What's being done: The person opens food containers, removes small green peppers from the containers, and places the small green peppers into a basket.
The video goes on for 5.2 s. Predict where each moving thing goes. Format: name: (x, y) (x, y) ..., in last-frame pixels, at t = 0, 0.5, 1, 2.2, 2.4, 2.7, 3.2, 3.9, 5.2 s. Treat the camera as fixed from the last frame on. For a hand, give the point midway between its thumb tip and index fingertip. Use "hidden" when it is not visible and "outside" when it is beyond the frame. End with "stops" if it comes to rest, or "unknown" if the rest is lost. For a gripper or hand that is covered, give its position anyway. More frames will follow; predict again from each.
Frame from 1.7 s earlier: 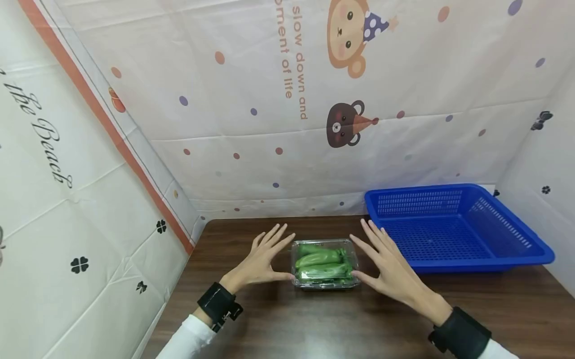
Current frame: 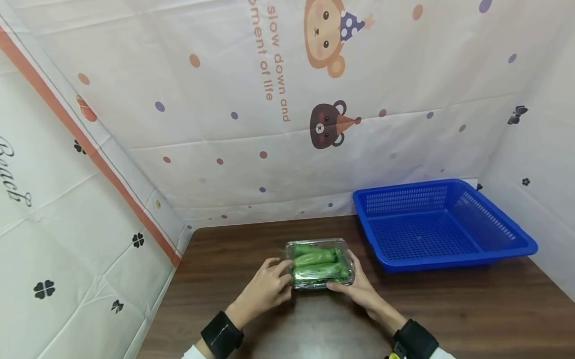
left hand: (291, 289) (292, 279) (281, 272) (293, 272) (293, 272) (293, 273) (293, 271) (294, 270) (297, 275)
right hand: (342, 270) (342, 268) (347, 265) (351, 280) (351, 277) (353, 277) (350, 256) (349, 215) (341, 212)

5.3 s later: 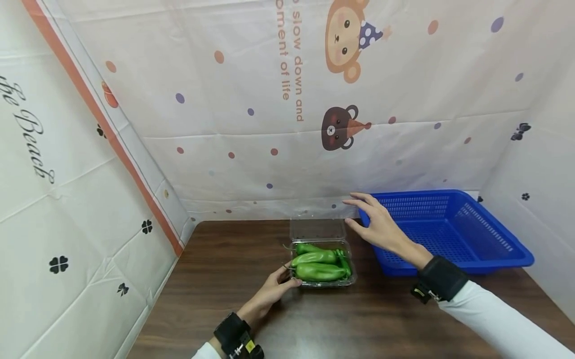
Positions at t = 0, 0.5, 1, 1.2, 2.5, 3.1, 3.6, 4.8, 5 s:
green pepper: (315, 257) (315, 257) (315, 257) (315, 257) (310, 259) (311, 260) (310, 257) (324, 210) (329, 196)
right hand: (348, 212) (355, 207) (342, 206) (332, 210) (318, 261) (319, 262) (319, 260) (331, 214) (336, 201)

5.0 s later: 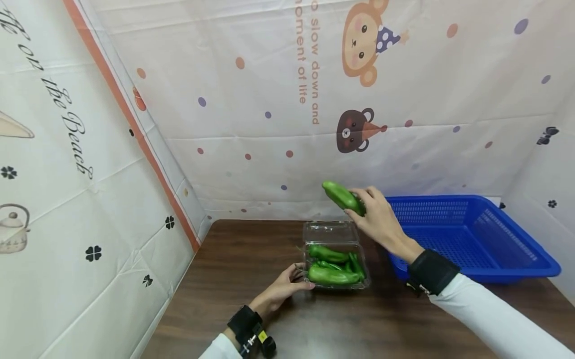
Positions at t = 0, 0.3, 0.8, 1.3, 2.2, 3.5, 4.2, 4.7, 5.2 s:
green pepper: (343, 197) (354, 182) (402, 178) (409, 189) (402, 234) (400, 246) stops
right hand: (350, 203) (364, 185) (410, 183) (418, 194) (409, 244) (411, 235) (378, 218) (354, 257) (330, 275)

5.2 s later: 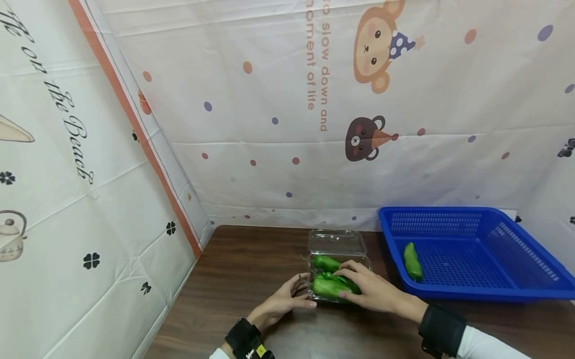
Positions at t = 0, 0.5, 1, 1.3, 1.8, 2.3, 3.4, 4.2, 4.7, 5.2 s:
green pepper: (336, 288) (337, 290) (337, 288) (338, 283) (347, 250) (367, 209) (420, 189) (448, 207) (440, 235) hidden
right hand: (337, 288) (334, 291) (335, 291) (339, 286) (347, 253) (369, 210) (425, 191) (450, 204) (441, 233) unknown

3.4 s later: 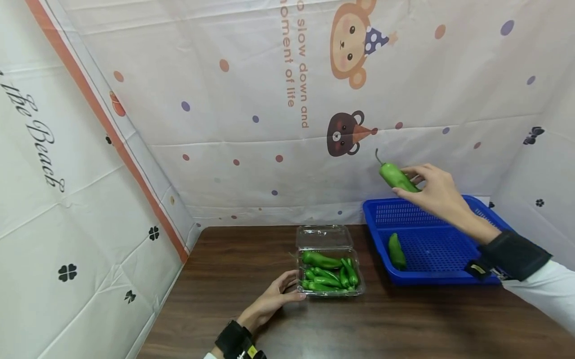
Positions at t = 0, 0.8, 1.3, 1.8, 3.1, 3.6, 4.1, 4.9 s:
green pepper: (399, 182) (426, 198) (420, 225) hidden (406, 256) stops
right hand: (404, 183) (428, 195) (421, 223) unknown

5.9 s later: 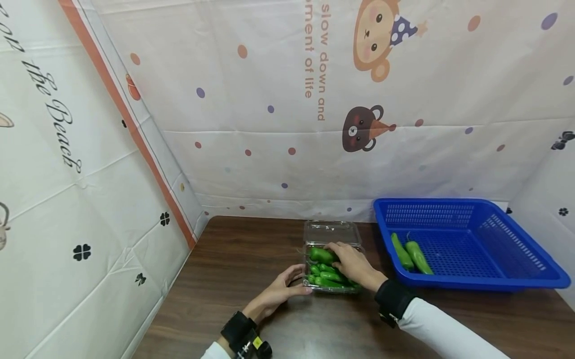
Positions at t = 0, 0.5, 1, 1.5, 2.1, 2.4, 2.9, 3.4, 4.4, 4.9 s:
green pepper: (326, 256) (326, 252) (330, 232) (350, 200) (376, 188) (389, 187) (416, 191) (419, 209) (405, 250) (404, 251)
right hand: (331, 260) (331, 256) (335, 236) (355, 203) (381, 191) (394, 190) (421, 191) (421, 208) (409, 250) (407, 252)

